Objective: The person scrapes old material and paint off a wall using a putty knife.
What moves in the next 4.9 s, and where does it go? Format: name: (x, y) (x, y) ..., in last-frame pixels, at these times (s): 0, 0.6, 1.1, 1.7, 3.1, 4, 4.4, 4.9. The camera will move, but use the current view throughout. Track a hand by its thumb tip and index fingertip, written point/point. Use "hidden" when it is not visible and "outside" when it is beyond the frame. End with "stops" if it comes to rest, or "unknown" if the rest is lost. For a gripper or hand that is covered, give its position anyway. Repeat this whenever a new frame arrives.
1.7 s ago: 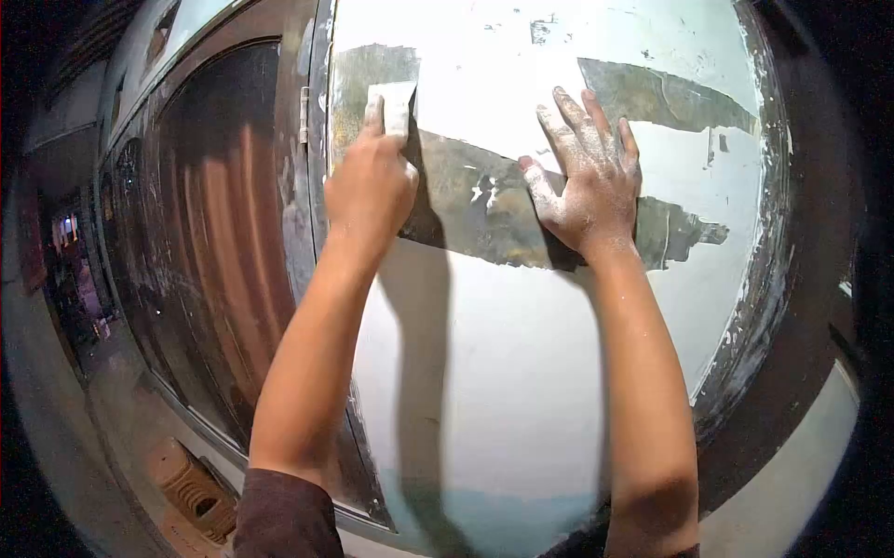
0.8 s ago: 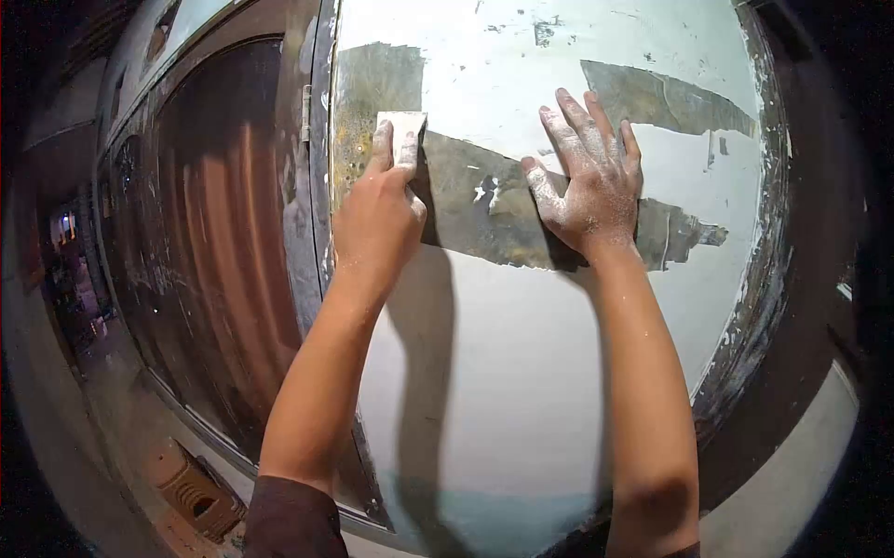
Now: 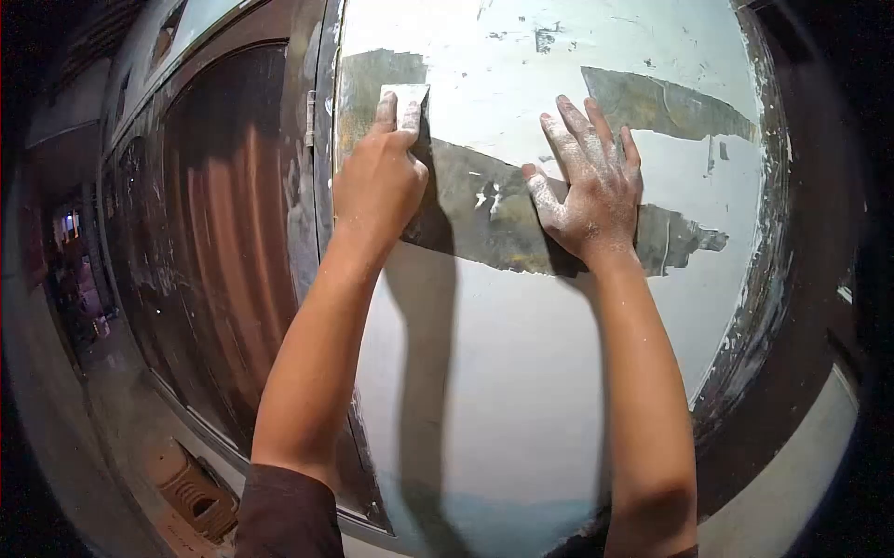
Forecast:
metal putty knife with yellow handle: (402, 119) (404, 170) (406, 158) (406, 128) (408, 146) (399, 130) (410, 172) (411, 145)
left hand: (399, 157)/(407, 138) (401, 229)/(408, 207) (408, 213)/(409, 195) (404, 171)/(413, 153) (409, 202)/(412, 176) (399, 182)/(405, 156) (415, 232)/(417, 208) (411, 196)/(416, 173)

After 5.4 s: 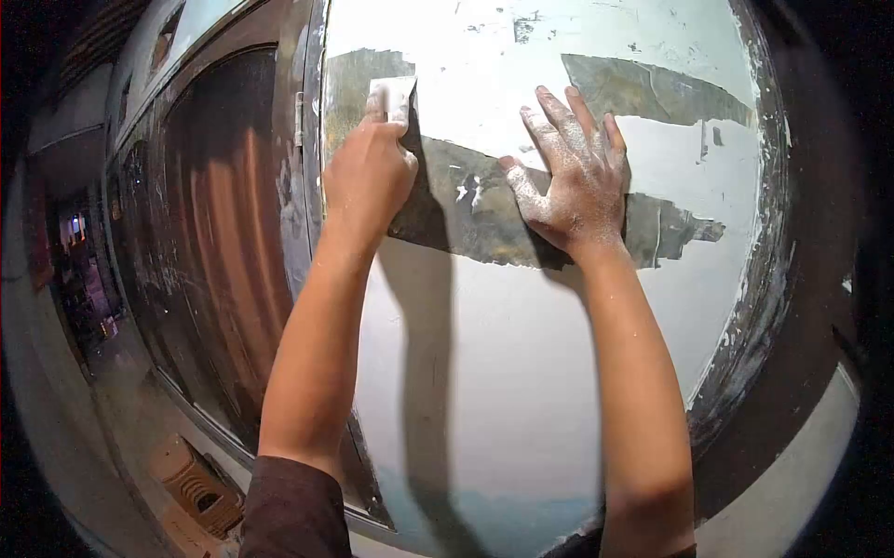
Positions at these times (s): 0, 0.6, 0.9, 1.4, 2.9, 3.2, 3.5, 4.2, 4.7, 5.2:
metal putty knife with yellow handle: (390, 110) (392, 165) (397, 166) (395, 133) (401, 158) (401, 147) (400, 137) (398, 107) (398, 100) (487, 138)
left hand: (388, 154)/(394, 136) (393, 223)/(399, 199) (403, 225)/(405, 199) (397, 181)/(402, 160) (400, 210)/(405, 190) (400, 198)/(405, 179) (398, 180)/(406, 162) (396, 145)/(403, 134) (398, 135)/(403, 119) (496, 165)/(495, 137)
right hand: (510, 160)/(530, 115) (510, 158)/(530, 113) (509, 160)/(529, 113) (510, 160)/(528, 113) (511, 159)/(529, 114) (511, 161)/(529, 114) (509, 159)/(529, 114) (511, 158)/(531, 114) (514, 160)/(530, 114) (553, 180)/(553, 158)

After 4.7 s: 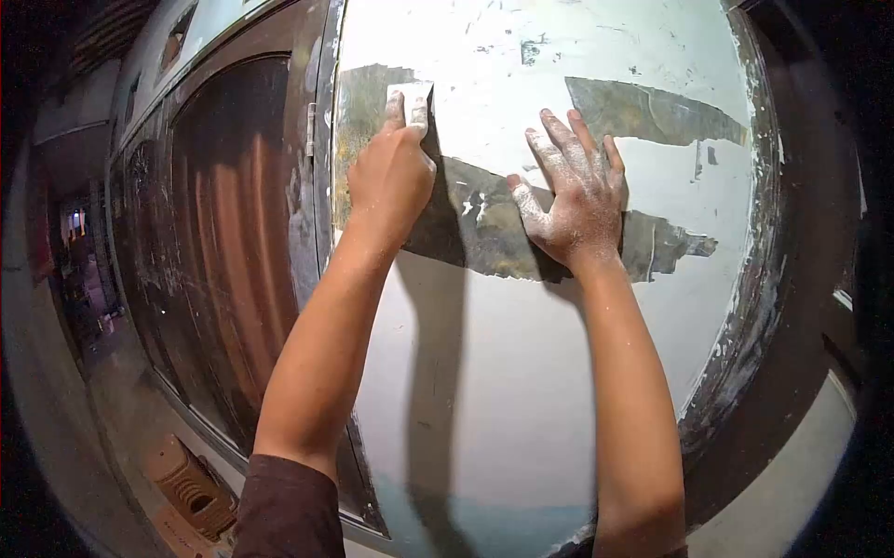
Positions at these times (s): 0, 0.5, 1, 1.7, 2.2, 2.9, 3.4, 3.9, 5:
metal putty knife with yellow handle: (408, 116) (493, 157) (645, 201) (623, 232) (622, 230) (622, 212) (621, 201) (618, 187) (610, 163)
left hand: (407, 150)/(413, 135) (501, 182)/(500, 156) (552, 210)/(540, 180) (434, 179)/(420, 133) (433, 181)/(419, 136) (433, 183)/(418, 139) (432, 181)/(417, 141) (430, 184)/(416, 143) (434, 177)/(419, 132)
right hand: (517, 178)/(533, 134) (553, 198)/(554, 177) (654, 244)/(652, 193) (623, 263)/(623, 223) (616, 257)/(616, 220) (620, 240)/(620, 202) (616, 229)/(615, 195) (613, 215)/(614, 189) (606, 184)/(606, 171)

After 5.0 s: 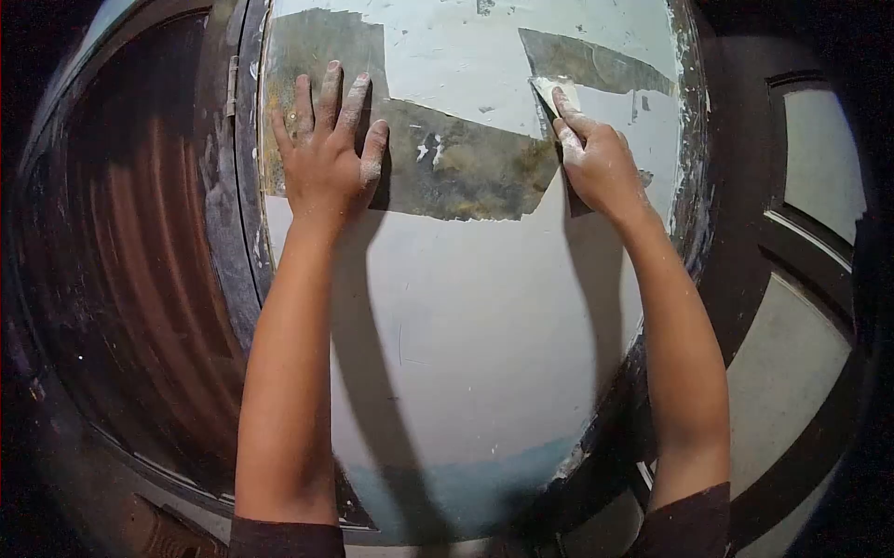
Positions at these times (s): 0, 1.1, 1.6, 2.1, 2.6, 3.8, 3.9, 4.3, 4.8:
metal putty knife with yellow handle: (562, 106) (557, 90) (555, 83) (558, 91) (572, 152) (569, 150) (567, 145) (569, 148) (567, 166)
right hand: (560, 124)/(555, 114) (553, 110)/(550, 102) (553, 101)/(550, 86) (561, 107)/(557, 85) (571, 178)/(568, 149) (566, 173)/(560, 162) (566, 170)/(560, 151) (565, 170)/(560, 145) (567, 196)/(564, 162)

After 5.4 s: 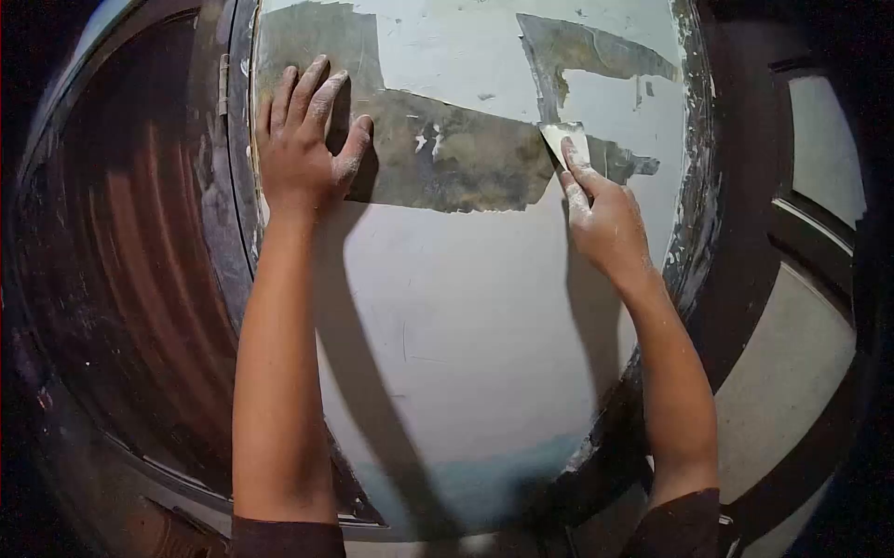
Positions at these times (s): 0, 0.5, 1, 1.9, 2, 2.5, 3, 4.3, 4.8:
metal putty knife with yellow handle: (570, 153) (571, 147) (569, 140) (577, 129) (566, 126) (525, 125) (516, 85) (502, 96) (480, 101)
right hand: (568, 180)/(565, 148) (567, 172)/(562, 143) (568, 166)/(563, 140) (575, 154)/(568, 129) (562, 153)/(555, 136) (527, 148)/(517, 104) (527, 113)/(515, 86) (508, 132)/(507, 104) (471, 139)/(485, 107)

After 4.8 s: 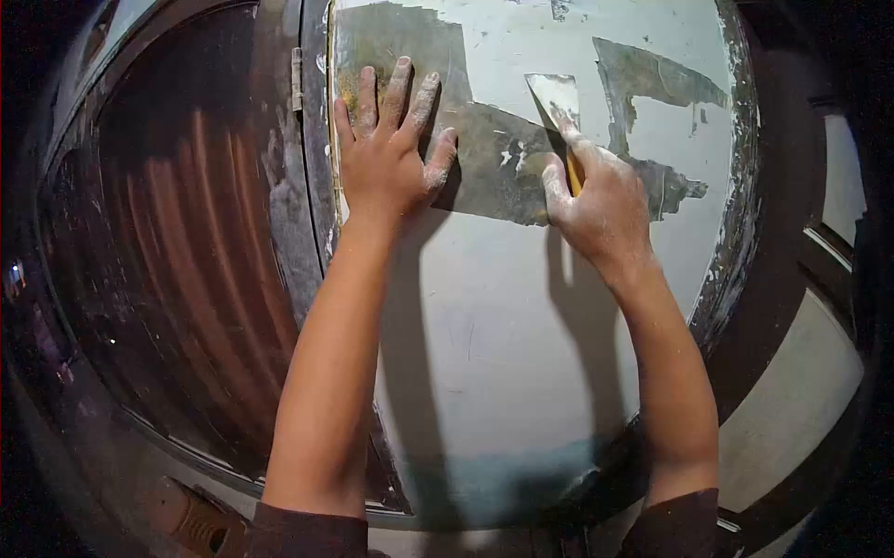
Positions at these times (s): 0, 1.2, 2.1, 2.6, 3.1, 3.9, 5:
metal putty knife with yellow handle: (563, 124) (579, 106) (553, 71) (547, 88) (576, 139) (577, 127) (574, 91)
right hand: (556, 161)/(565, 130) (592, 148)/(576, 103) (565, 103)/(557, 89) (553, 131)/(552, 102) (582, 187)/(579, 146) (582, 176)/(579, 125) (579, 140)/(578, 90)

